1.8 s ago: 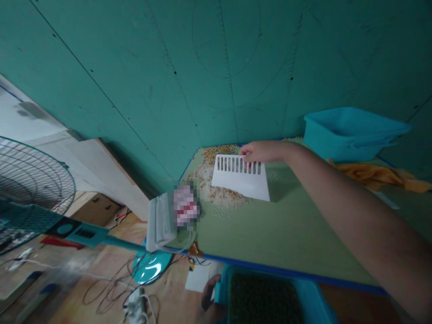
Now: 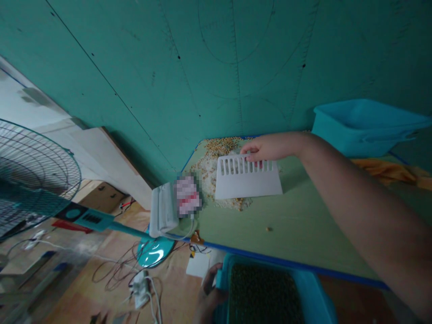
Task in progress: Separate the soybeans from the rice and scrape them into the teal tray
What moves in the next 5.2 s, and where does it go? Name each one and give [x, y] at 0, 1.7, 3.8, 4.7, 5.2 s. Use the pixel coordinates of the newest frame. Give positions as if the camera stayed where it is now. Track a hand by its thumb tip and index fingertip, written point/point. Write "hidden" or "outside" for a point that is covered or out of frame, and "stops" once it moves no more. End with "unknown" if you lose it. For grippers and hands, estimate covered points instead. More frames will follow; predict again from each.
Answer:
white slotted plastic scraper: [248, 177] [248, 205] [245, 177] [249, 181] [244, 186]
teal tray with green beans: hidden [268, 294] [252, 290] [262, 294] [268, 296]
right hand: [247, 162]/[242, 164] [247, 186]/[246, 186] [249, 163]/[246, 166] [246, 164]/[245, 168] [241, 168]/[242, 171]

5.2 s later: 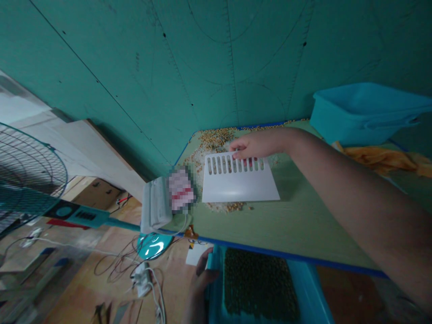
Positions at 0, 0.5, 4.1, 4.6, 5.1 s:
white slotted plastic scraper: [239, 178] [247, 180] [277, 185] [256, 180] [254, 187]
teal tray with green beans: [263, 286] [258, 282] hidden hidden [247, 270]
right hand: [235, 160]/[236, 163] [239, 162]/[244, 164] [277, 160]/[275, 164] [251, 160]/[250, 163] [247, 168]/[248, 171]

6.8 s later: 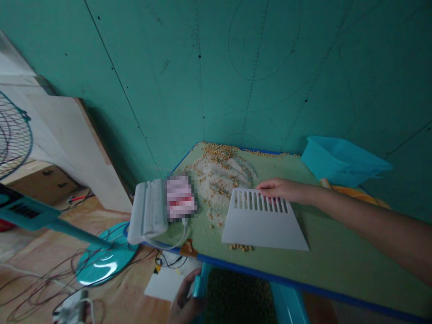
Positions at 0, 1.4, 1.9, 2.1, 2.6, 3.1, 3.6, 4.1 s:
white slotted plastic scraper: [263, 220] [266, 224] [267, 226] [267, 227] [268, 231] [269, 238] [270, 242] [275, 261]
teal tray with green beans: [244, 298] [248, 308] [247, 309] [247, 310] [247, 309] [249, 311] stops
right hand: [258, 196]/[257, 199] [261, 199]/[262, 203] [261, 201]/[263, 204] [261, 201]/[262, 204] [261, 204]/[262, 208] [261, 209]/[263, 214] [264, 209]/[264, 216] [269, 221]/[269, 230]

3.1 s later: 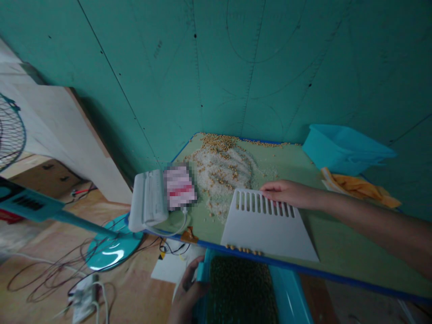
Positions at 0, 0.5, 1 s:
white slotted plastic scraper: [267, 225] [268, 228] [272, 245]
right hand: [260, 197]/[261, 202] [262, 197]/[262, 204] [268, 208]/[267, 217]

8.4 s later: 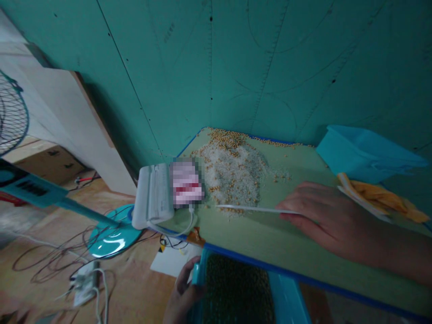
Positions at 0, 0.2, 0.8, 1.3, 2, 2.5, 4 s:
white slotted plastic scraper: [257, 210] [256, 216] [256, 223] [255, 221] [254, 219] [256, 228] hidden
right hand: [289, 215]/[280, 216] [291, 221]/[281, 224] [293, 231]/[284, 233] [291, 227]/[284, 230] [290, 221]/[284, 226] [292, 233]/[286, 239] unknown

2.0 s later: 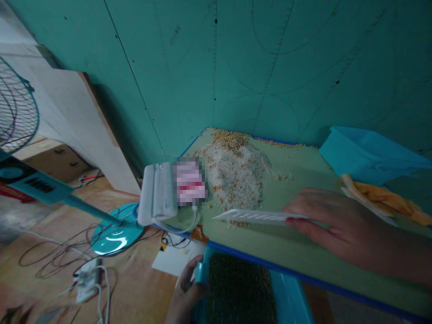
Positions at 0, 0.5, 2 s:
white slotted plastic scraper: [258, 217] [260, 226] hidden
right hand: [294, 219]/[287, 224] [296, 231]/[289, 237] unknown

